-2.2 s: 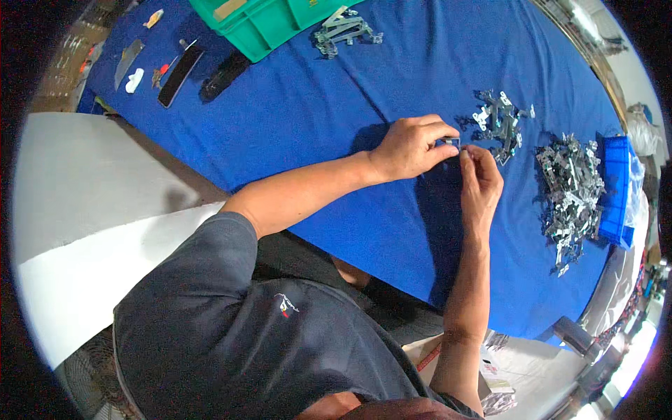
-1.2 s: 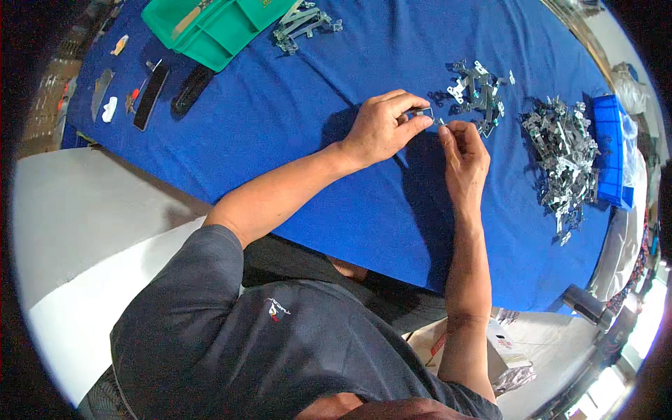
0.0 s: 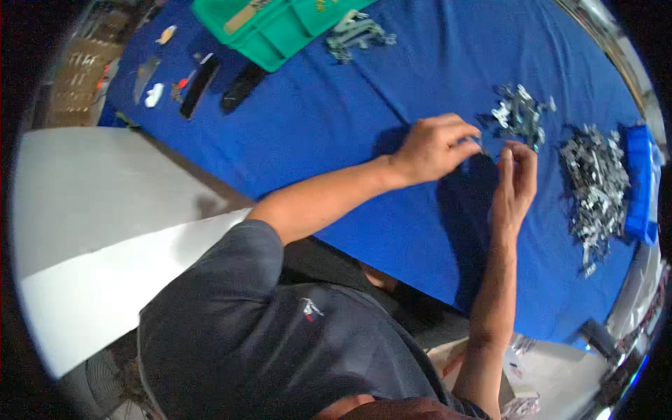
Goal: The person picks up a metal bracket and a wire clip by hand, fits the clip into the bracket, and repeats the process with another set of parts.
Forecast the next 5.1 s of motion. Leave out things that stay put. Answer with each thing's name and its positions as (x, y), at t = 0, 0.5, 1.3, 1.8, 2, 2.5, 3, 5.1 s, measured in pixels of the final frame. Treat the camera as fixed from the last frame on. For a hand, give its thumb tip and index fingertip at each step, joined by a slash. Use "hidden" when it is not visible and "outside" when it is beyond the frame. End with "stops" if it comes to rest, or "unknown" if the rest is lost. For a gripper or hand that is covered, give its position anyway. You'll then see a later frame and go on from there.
bent metal bracket: (478, 144) (468, 122) (467, 138) (467, 123) (466, 124) (470, 129) (470, 143) (470, 131)
left hand: (474, 146)/(474, 132) (463, 127)/(464, 118) (466, 147)/(470, 131) (462, 126)/(464, 116) (461, 129)/(459, 122) (467, 138)/(467, 125) (465, 147)/(474, 132) (459, 123)/(467, 114)
right hand: (505, 149)/(505, 147) (482, 146)/(478, 146) (478, 150)/(482, 144) (486, 147)/(482, 146) (480, 146)/(477, 147) (479, 149)/(485, 149) (485, 145)/(492, 141) (486, 145)/(483, 144)

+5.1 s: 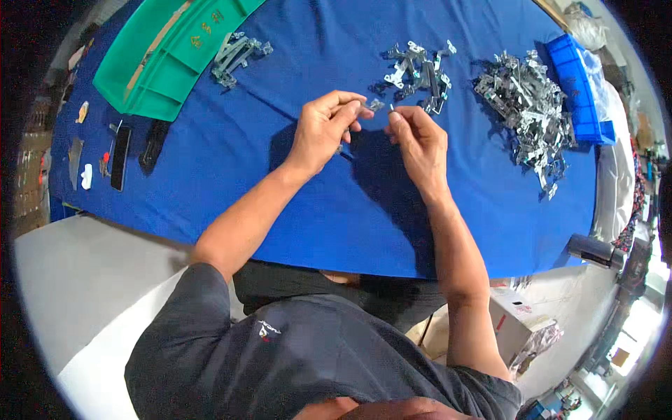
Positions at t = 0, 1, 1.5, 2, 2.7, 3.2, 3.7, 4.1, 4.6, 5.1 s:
bent metal bracket: (373, 106) (373, 110) (376, 120) (384, 130) (369, 106) (378, 119) (383, 127) (371, 106) (377, 115) (387, 129)
thin wire clip: (392, 107) (387, 112) (385, 116) (387, 122) (385, 111) (387, 115) (396, 106) (392, 109) (388, 112) (393, 119)
left hand: (359, 102)/(366, 91) (361, 105)/(370, 100) (367, 112)/(372, 103) (373, 122)/(377, 115) (358, 102)/(363, 99) (367, 112)/(371, 107) (376, 124)/(380, 117) (360, 102)/(365, 100) (365, 110)/(369, 105) (375, 120)/(381, 111)

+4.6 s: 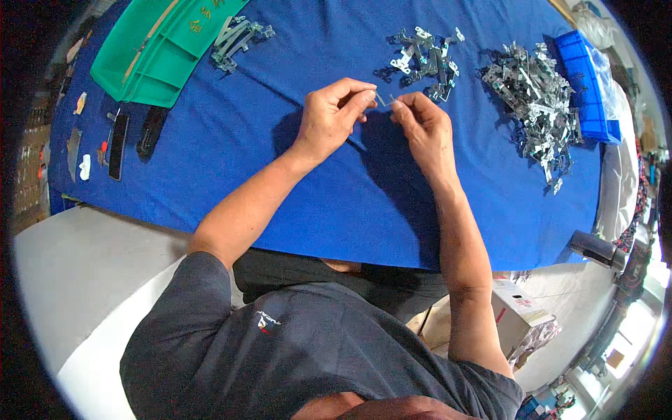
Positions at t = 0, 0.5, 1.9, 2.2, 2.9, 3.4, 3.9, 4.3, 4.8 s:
bent metal bracket: (381, 101) (391, 114) (383, 104) (389, 114) (374, 93) (387, 112) (373, 86) (378, 97) (388, 114)
left hand: (369, 94)/(373, 90) (379, 105)/(385, 96) (372, 98)/(375, 90) (379, 108)/(382, 99) (363, 88)/(368, 85) (377, 103)/(380, 93) (361, 85)/(366, 83) (365, 91)/(370, 87) (377, 105)/(381, 95)

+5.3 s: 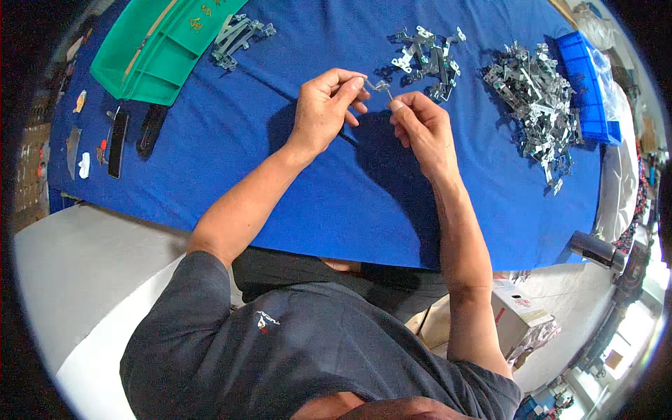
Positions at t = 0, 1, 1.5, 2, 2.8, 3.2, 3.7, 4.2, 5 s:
bent metal bracket: (374, 86) (393, 117) (376, 88) (386, 106) (374, 88) (379, 98) (382, 103) (374, 89) (381, 102)
left hand: (359, 81)/(366, 79) (380, 107)/(385, 99) (361, 84)/(368, 81) (375, 99)/(377, 91) (361, 83)/(368, 80) (369, 93)/(371, 88) (376, 100)/(377, 92) (362, 86)/(367, 83) (375, 100)/(373, 93)

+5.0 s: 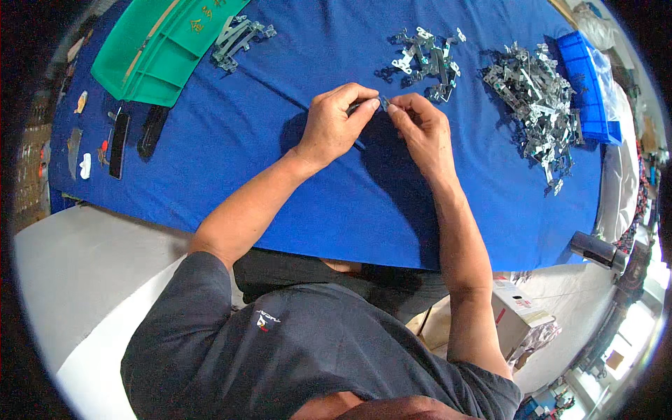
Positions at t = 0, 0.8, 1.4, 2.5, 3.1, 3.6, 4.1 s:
left hand: (375, 101)/(373, 94) (365, 90)/(368, 87) (376, 99)/(376, 93) (374, 100)/(373, 95) (362, 89)/(366, 88) (367, 93)/(366, 90) (373, 100)/(371, 96)

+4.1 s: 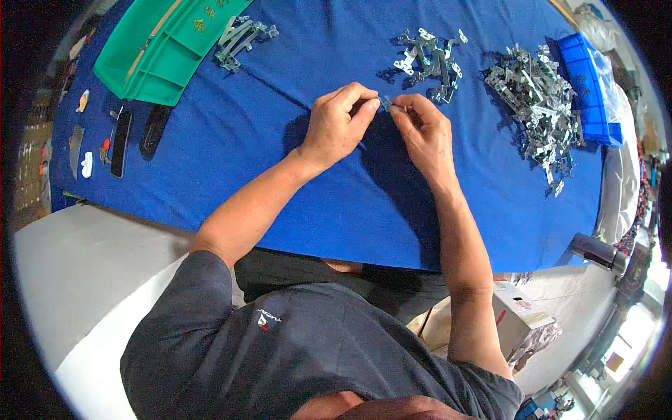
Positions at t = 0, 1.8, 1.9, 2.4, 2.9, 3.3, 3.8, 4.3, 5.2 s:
bent metal bracket: (382, 103) (369, 94) (373, 97) (382, 98) (380, 100) (382, 103) (388, 110) (374, 93) (378, 102)
left hand: (376, 101)/(374, 97) (360, 91)/(362, 90) (362, 94)/(365, 89) (373, 95)/(373, 92) (370, 95)/(371, 93) (371, 98)/(371, 94) (379, 104)/(378, 99) (364, 90)/(367, 87) (371, 100)/(372, 95)

